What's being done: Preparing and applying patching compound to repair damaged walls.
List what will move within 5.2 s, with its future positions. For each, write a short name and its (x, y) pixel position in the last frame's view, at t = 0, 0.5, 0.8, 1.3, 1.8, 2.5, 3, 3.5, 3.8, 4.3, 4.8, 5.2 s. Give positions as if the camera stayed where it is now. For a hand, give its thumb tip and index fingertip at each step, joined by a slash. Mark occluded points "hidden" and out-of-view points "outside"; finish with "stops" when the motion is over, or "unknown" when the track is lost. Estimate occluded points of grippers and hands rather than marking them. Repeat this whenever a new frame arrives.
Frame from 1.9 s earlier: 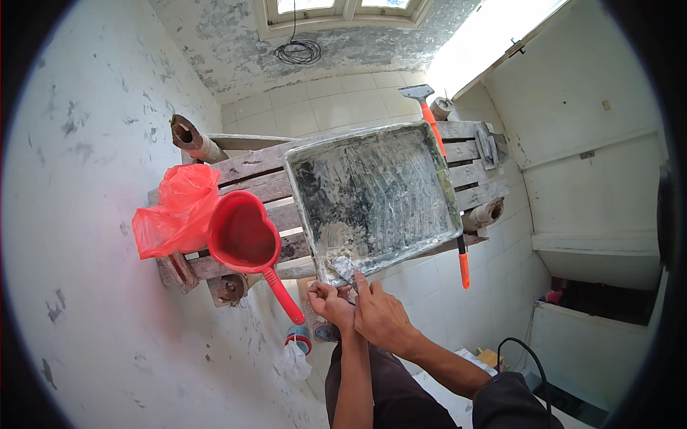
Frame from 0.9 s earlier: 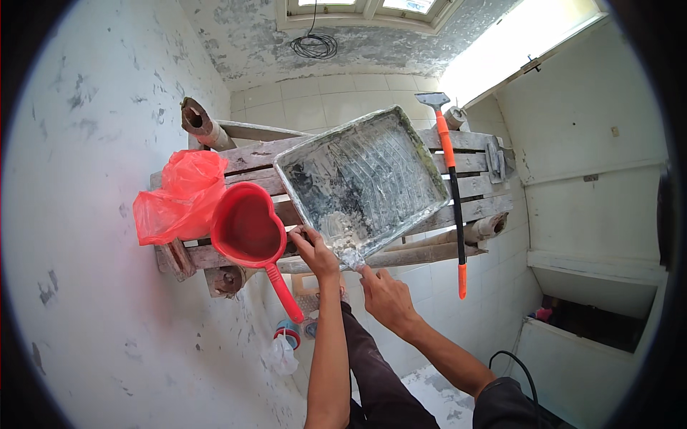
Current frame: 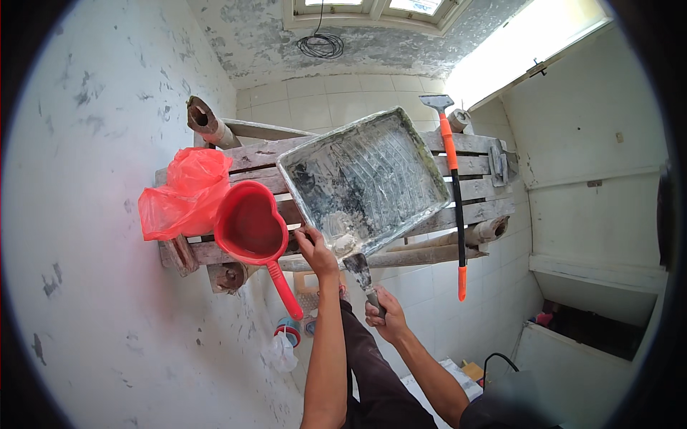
small putty knife: (367, 285) (397, 245) (390, 236) (367, 252) (363, 249) hidden hidden (358, 240) (361, 241) (362, 237) (358, 238) (382, 220)
right hand: (379, 290)/(374, 294) (419, 239)/(411, 239) (403, 227)/(397, 230) (385, 258)/(380, 255) (383, 257)/(385, 254) (345, 256)/(348, 252) (341, 278)/(343, 276) (363, 238)/(367, 238) (370, 240)/(377, 241) (372, 237)/(377, 237) (366, 232)/(372, 231) (387, 215)/(392, 218)

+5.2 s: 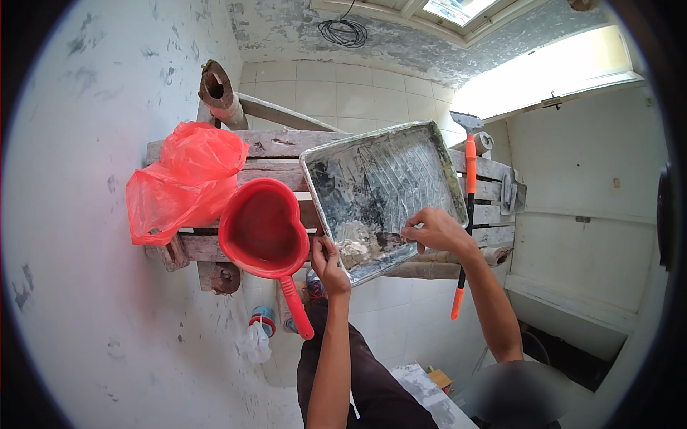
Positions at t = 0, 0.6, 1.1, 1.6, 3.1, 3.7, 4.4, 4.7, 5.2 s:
paint tray: (383, 196) (382, 197) (383, 195) (391, 181) (385, 195) stops
small putty knife: (399, 236) (376, 257) (365, 231) (359, 229) (367, 298) (422, 248) (395, 277) (376, 272) (370, 268)
right hand: (406, 233)/(409, 235) (386, 263)/(389, 261) (374, 225)/(376, 225) (357, 225)/(362, 224) (381, 306)/(373, 301) (435, 246)/(429, 244) (409, 276)/(404, 274) (392, 279)/(389, 275) (386, 279)/(383, 274)

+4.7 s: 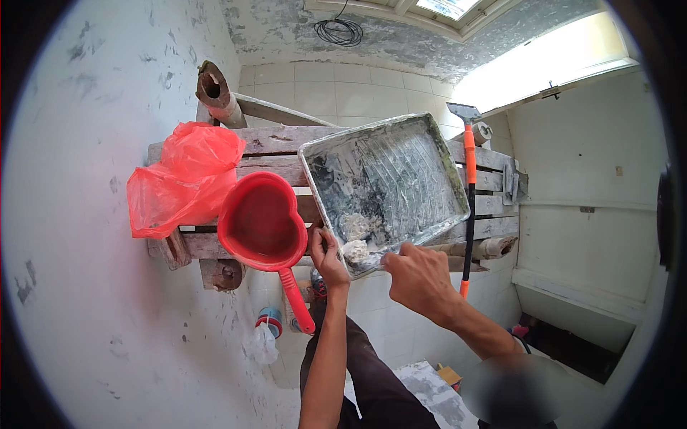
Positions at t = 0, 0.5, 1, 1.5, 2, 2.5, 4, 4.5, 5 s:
small putty knife: (379, 263) (372, 259) (382, 258) (381, 251) (358, 245) (358, 247) (362, 224) (372, 227) (376, 254)
left hand: (331, 234)/(331, 237) (332, 235)/(335, 233) (332, 234)/(333, 229) (327, 237)/(329, 232) (324, 239)/(327, 230) (321, 237)/(323, 224) (325, 235)/(326, 226) (329, 233)/(332, 233) (329, 235)/(330, 227)
right hand: (395, 270)/(392, 266) (389, 270)/(386, 265) (398, 264)/(398, 261) (402, 259)/(393, 256) (368, 262)/(371, 257) (374, 251)/(371, 245) (375, 205)/(359, 209) (391, 220)/(374, 219) (391, 270)/(386, 260)

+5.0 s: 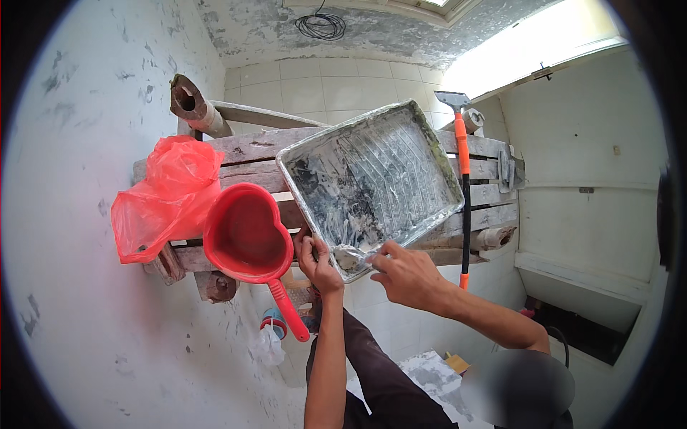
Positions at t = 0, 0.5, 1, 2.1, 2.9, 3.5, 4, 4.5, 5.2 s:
small putty knife: (366, 256) (367, 250) (363, 253) (347, 248) (387, 230) (356, 251) (359, 251) (362, 262) (386, 239)
left hand: (318, 239)/(319, 231) (321, 240)/(324, 240) (322, 236)/(325, 245) (323, 237)/(324, 235) (321, 237)/(322, 230) (321, 238)/(325, 232) (324, 238)/(324, 229) (321, 238)/(321, 231) (324, 256)/(318, 238)
right hand: (383, 272)/(377, 262) (385, 272)/(382, 266) (381, 269)/(383, 263) (359, 278)/(360, 272) (400, 223)/(397, 224) (371, 256)/(375, 258) (369, 248)/(376, 253) (375, 265)/(380, 266) (396, 228)/(398, 225)

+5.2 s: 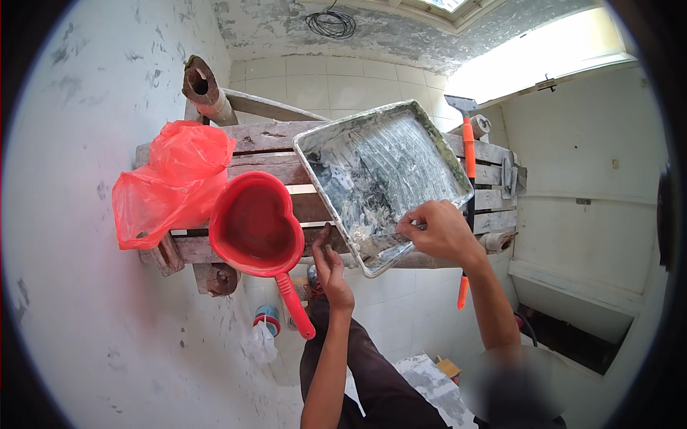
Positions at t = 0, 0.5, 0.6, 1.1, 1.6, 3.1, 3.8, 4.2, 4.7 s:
small putty knife: (394, 237) (409, 221) (407, 225) (393, 239) (373, 259) (381, 264) (379, 264) (378, 264) (385, 262)
red heart-shaped water dipper: (258, 230) (258, 230) (258, 230) (258, 230) (258, 230) (462, 232) (441, 248) (259, 239) (263, 221)
left hand: (330, 252)/(324, 233) (340, 239)/(329, 224) (340, 239)/(330, 225) (339, 243)/(331, 234) (289, 294)/(302, 282) (477, 321)/(467, 299) (447, 359)/(426, 305) (294, 331)/(289, 293) (274, 288)/(270, 275)
right hand: (405, 226)/(407, 224) (423, 213)/(421, 210) (417, 216)/(417, 213) (402, 237)/(401, 236) (380, 264)/(385, 262) (386, 264)/(388, 261) (393, 293)/(400, 265) (382, 268)/(385, 266) (391, 272)/(392, 258)

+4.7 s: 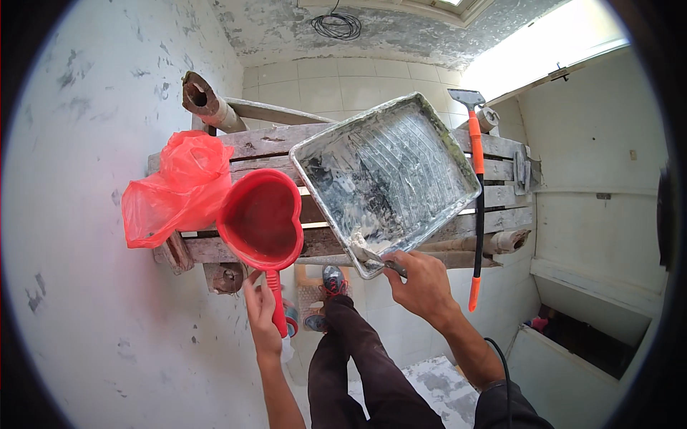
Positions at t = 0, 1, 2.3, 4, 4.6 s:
paint tray: (385, 181) (418, 174) (418, 171) (404, 166) (402, 168)
small putty knife: (382, 263) (403, 273) (395, 248) (416, 289) (434, 239)
left hand: (269, 287)/(269, 275) (350, 200)/(342, 191) (340, 191)/(330, 183) (340, 175)/(333, 172) (342, 178)/(334, 174)
right hand: (389, 272)/(390, 258) (407, 277)/(405, 264) (403, 257)/(401, 247) (427, 291)/(419, 286) (458, 246)/(445, 242)

